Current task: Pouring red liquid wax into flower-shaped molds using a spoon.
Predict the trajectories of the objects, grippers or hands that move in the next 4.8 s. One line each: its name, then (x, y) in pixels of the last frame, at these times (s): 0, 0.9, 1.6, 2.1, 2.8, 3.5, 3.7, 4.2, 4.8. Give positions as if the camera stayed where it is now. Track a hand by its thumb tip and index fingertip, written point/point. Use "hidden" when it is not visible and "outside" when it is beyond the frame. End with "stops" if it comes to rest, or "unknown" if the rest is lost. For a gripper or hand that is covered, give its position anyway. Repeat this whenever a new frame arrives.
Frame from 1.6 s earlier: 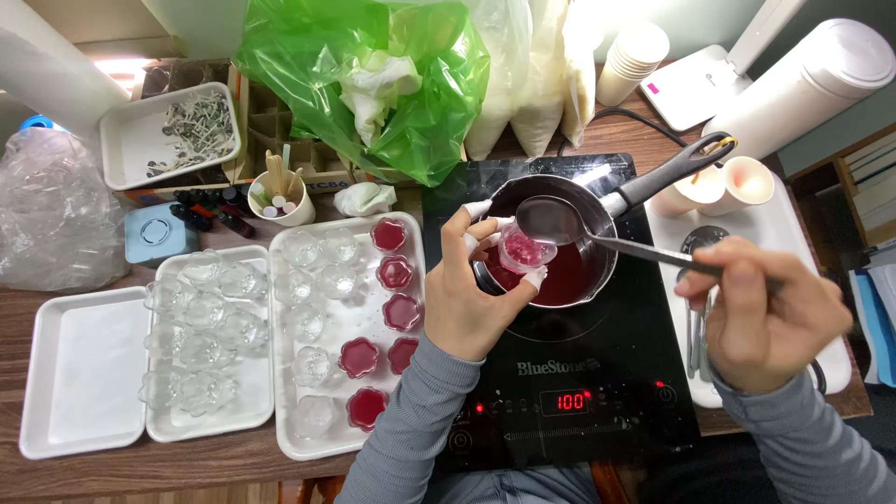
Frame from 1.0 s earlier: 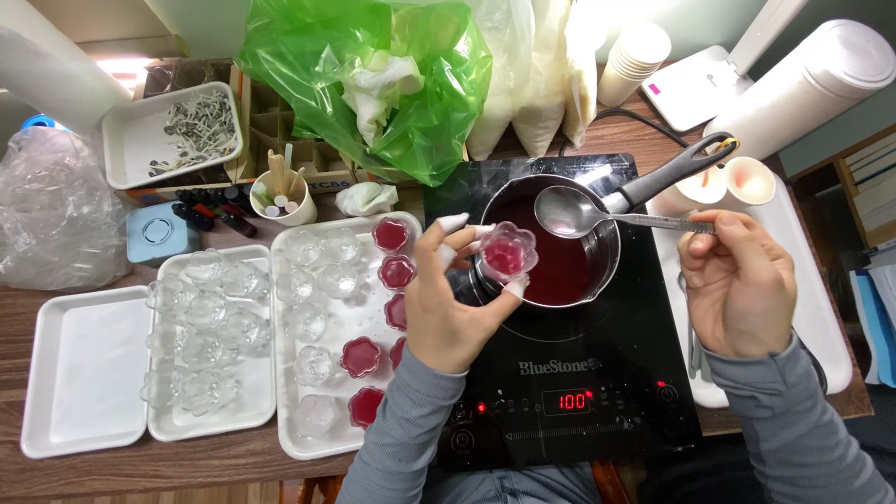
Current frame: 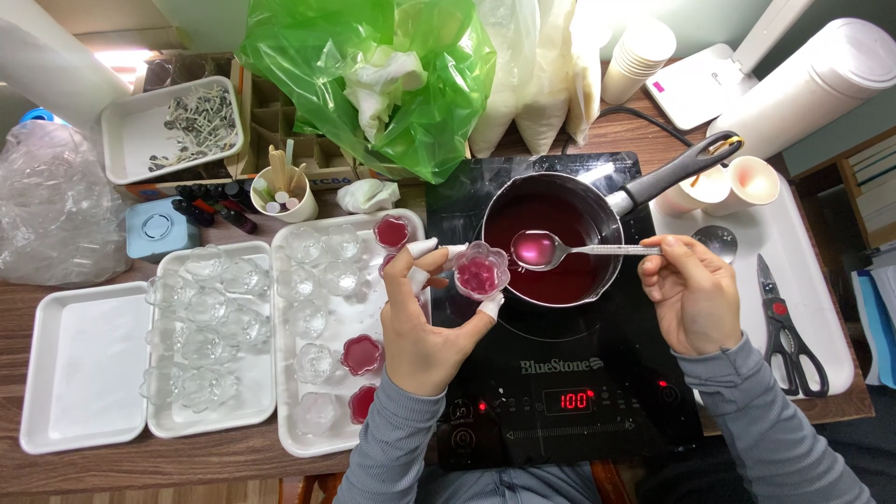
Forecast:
metal spoon: (591, 249) (644, 204) (625, 240) (638, 218) (588, 253) (602, 236) (613, 229) (639, 201) (629, 229)
clear flower-shaped mold: (479, 273) (533, 242) (534, 241) (518, 243) (484, 254) (487, 255) (498, 253) (529, 243) (530, 239)
left hand: (497, 297)/(426, 242) (544, 268)/(493, 204) (545, 268)/(489, 200) (530, 271)/(473, 207) (504, 280)/(434, 227) (506, 280)/(436, 228) (515, 282)/(447, 225) (538, 274)/(488, 203) (542, 266)/(486, 196)
right hand: (675, 241)/(651, 242) (758, 193)/(727, 204) (750, 256)/(723, 247) (747, 223)/(718, 224) (659, 241)/(639, 245) (688, 230)/(664, 230) (705, 223)/(681, 224) (755, 187)/(721, 200) (750, 231)/(714, 239)

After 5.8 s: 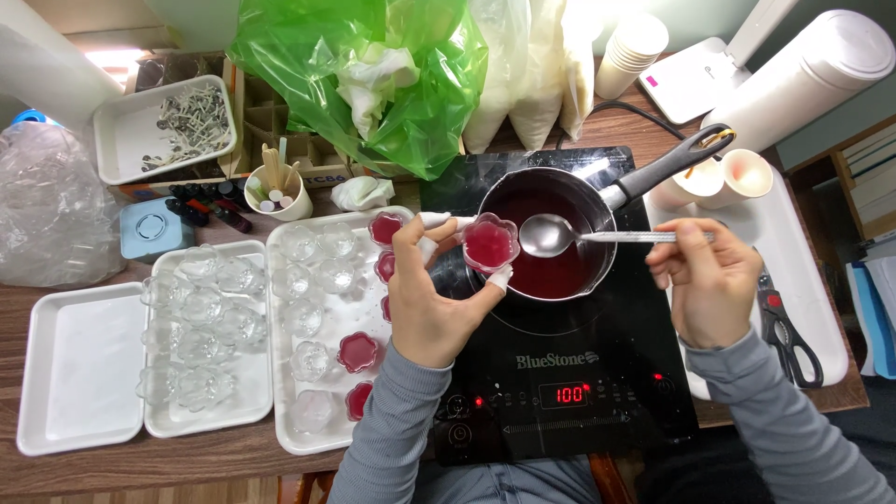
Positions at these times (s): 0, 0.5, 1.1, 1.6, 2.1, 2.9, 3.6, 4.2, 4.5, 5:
metal spoon: (605, 237) (587, 250) (635, 207) (627, 208) (624, 227) (623, 212) (589, 242) (624, 209) (639, 192) (621, 207)
clear flower-shaped mold: (489, 244) (481, 246) (497, 244) (528, 242) (525, 238) (505, 238) (491, 237) (500, 238) (514, 236) (525, 240)
left hand: (507, 271)/(437, 219) (498, 273)/(427, 223) (517, 270)/(453, 216) (542, 267)/(487, 202) (538, 267)/(480, 201) (522, 263)/(460, 210) (509, 262)/(443, 214) (515, 263)/(453, 213) (525, 263)/(471, 210) (535, 263)/(486, 204)
right hand: (688, 226)/(666, 229) (663, 234)/(641, 237) (738, 194)/(713, 204) (737, 187)/(705, 201) (751, 225)/(719, 225) (716, 205)/(692, 208) (660, 227)/(638, 232) (718, 198)/(696, 202) (748, 171)/(717, 185) (729, 186)/(699, 200)

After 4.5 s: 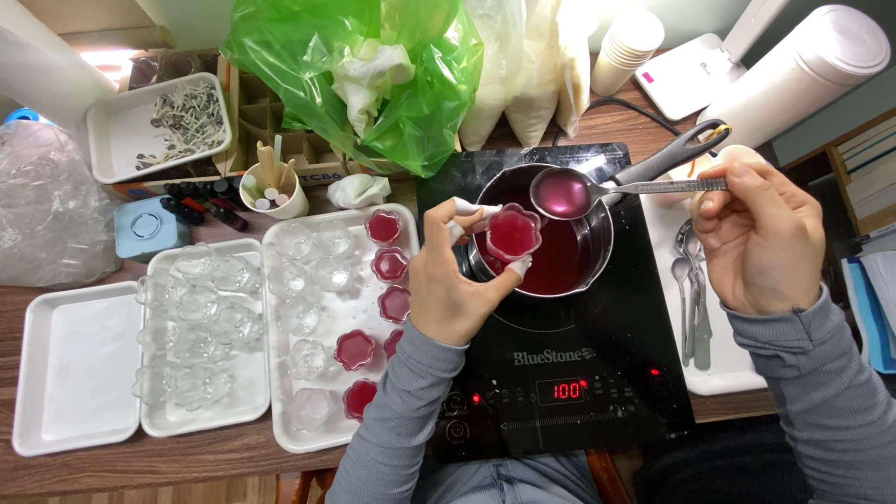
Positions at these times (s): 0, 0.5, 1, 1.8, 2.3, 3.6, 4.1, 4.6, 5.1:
metal spoon: (636, 188) (618, 203) (617, 234) (621, 211) (598, 231) (598, 244) (541, 281) (475, 246) (397, 270)
clear flower-shaped mold: (511, 232) (522, 236) (519, 233) (505, 232) (500, 232) (504, 241) (465, 261) (373, 294) (320, 308)
left hand: (522, 259)/(468, 206) (533, 259)/(482, 200) (524, 259)/(475, 203) (516, 261)/(463, 209) (513, 259)/(459, 210) (517, 264)/(464, 213) (481, 283)/(416, 233) (389, 319)/(323, 281) (333, 335)/(280, 292)
right hand: (745, 166)/(714, 180) (725, 181)/(696, 195) (744, 235)/(714, 233) (713, 200)/(688, 206) (672, 213)/(649, 219) (717, 251)/(691, 244) (641, 313)/(632, 296) (563, 213)/(539, 228) (462, 246)/(448, 250)

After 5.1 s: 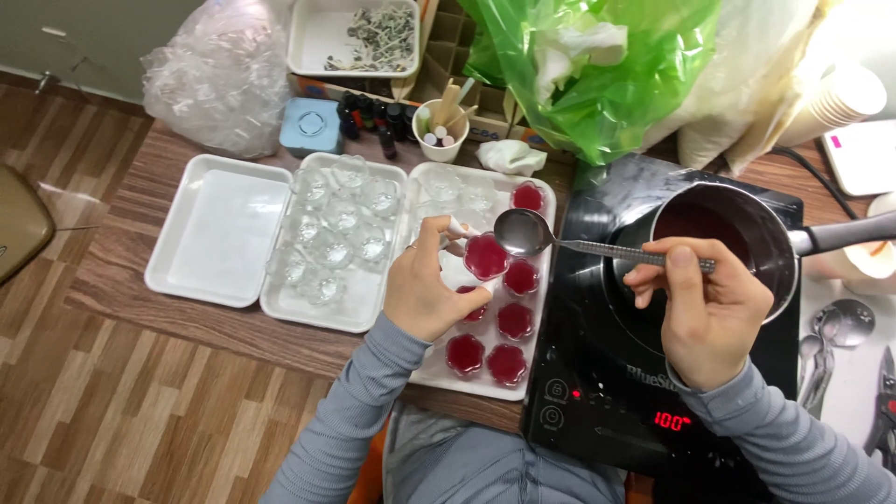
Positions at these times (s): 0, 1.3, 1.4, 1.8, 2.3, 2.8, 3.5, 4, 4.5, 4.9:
metal spoon: (588, 248) (580, 244) (580, 244) (571, 248) (560, 267) (556, 266) stops
left hand: (486, 286)/(457, 228) (483, 276)/(467, 225) (484, 275)/(467, 225) (485, 273)/(472, 221) (480, 275)/(475, 225) (479, 277)/(481, 213) (474, 279)/(487, 207) (475, 280)/(493, 213) (473, 282)/(495, 215) (459, 267)/(481, 201)
right hand: (680, 248)/(653, 246) (663, 243)/(641, 244) (662, 244)/(640, 245) (642, 253)/(623, 248) (615, 280)/(604, 272) (603, 278)/(597, 270) (611, 276)/(603, 268) (610, 279)/(601, 271) (611, 280)/(602, 270) (601, 277)/(593, 268)

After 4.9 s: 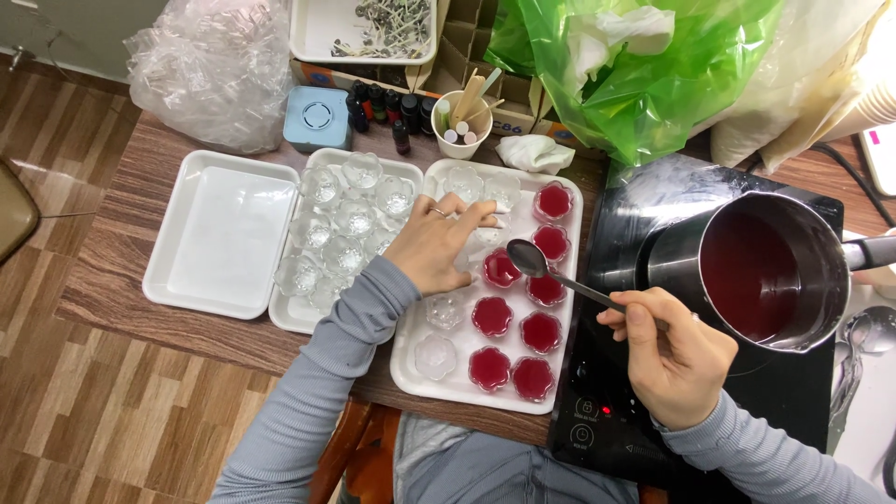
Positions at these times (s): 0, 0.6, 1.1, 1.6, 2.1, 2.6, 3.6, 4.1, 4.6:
metal spoon: (577, 287) (562, 284) (564, 286) (566, 287) (566, 279) (568, 289) (822, 326) (796, 322) (793, 314)
clear flower-shaped mold: (489, 237) (489, 237) (486, 227) (488, 224) (470, 214) (493, 266) (669, 369) (702, 363) (704, 355)
left hand: (470, 278)/(495, 208) (472, 253)/(485, 187) (476, 244)/(496, 179) (481, 246)/(501, 180) (473, 240)/(466, 155) (499, 294)/(476, 204) (667, 402)/(621, 315) (696, 391)/(661, 307) (697, 383)/(661, 309)
right hand: (635, 302)/(624, 290) (619, 301)/(610, 292) (618, 301)/(609, 294) (620, 302)/(611, 295) (625, 297)/(615, 290) (640, 306)/(627, 300) outside outside/(873, 340) outside/(879, 340)

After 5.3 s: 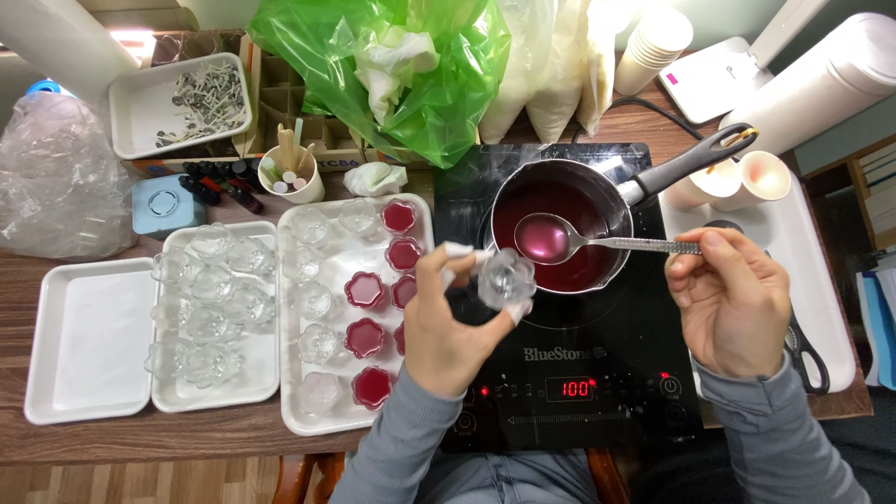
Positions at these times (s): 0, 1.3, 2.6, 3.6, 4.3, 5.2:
metal spoon: (613, 242) (642, 247) (605, 242) (657, 212) (668, 205) (602, 244)
clear flower-shaped mold: (505, 280) (533, 253) (488, 270) (554, 232) (535, 234) (494, 256)
left hand: (523, 305)/(459, 248) (546, 272)/(488, 219) (504, 295)/(440, 254) (576, 247)/(515, 201) (552, 258)/(492, 213) (511, 282)/(444, 242)
right hand: (718, 238)/(691, 243) (769, 262)/(732, 263) (692, 240)/(671, 239) (775, 208)/(736, 214) (794, 215)/(767, 226) (684, 235)/(662, 238)

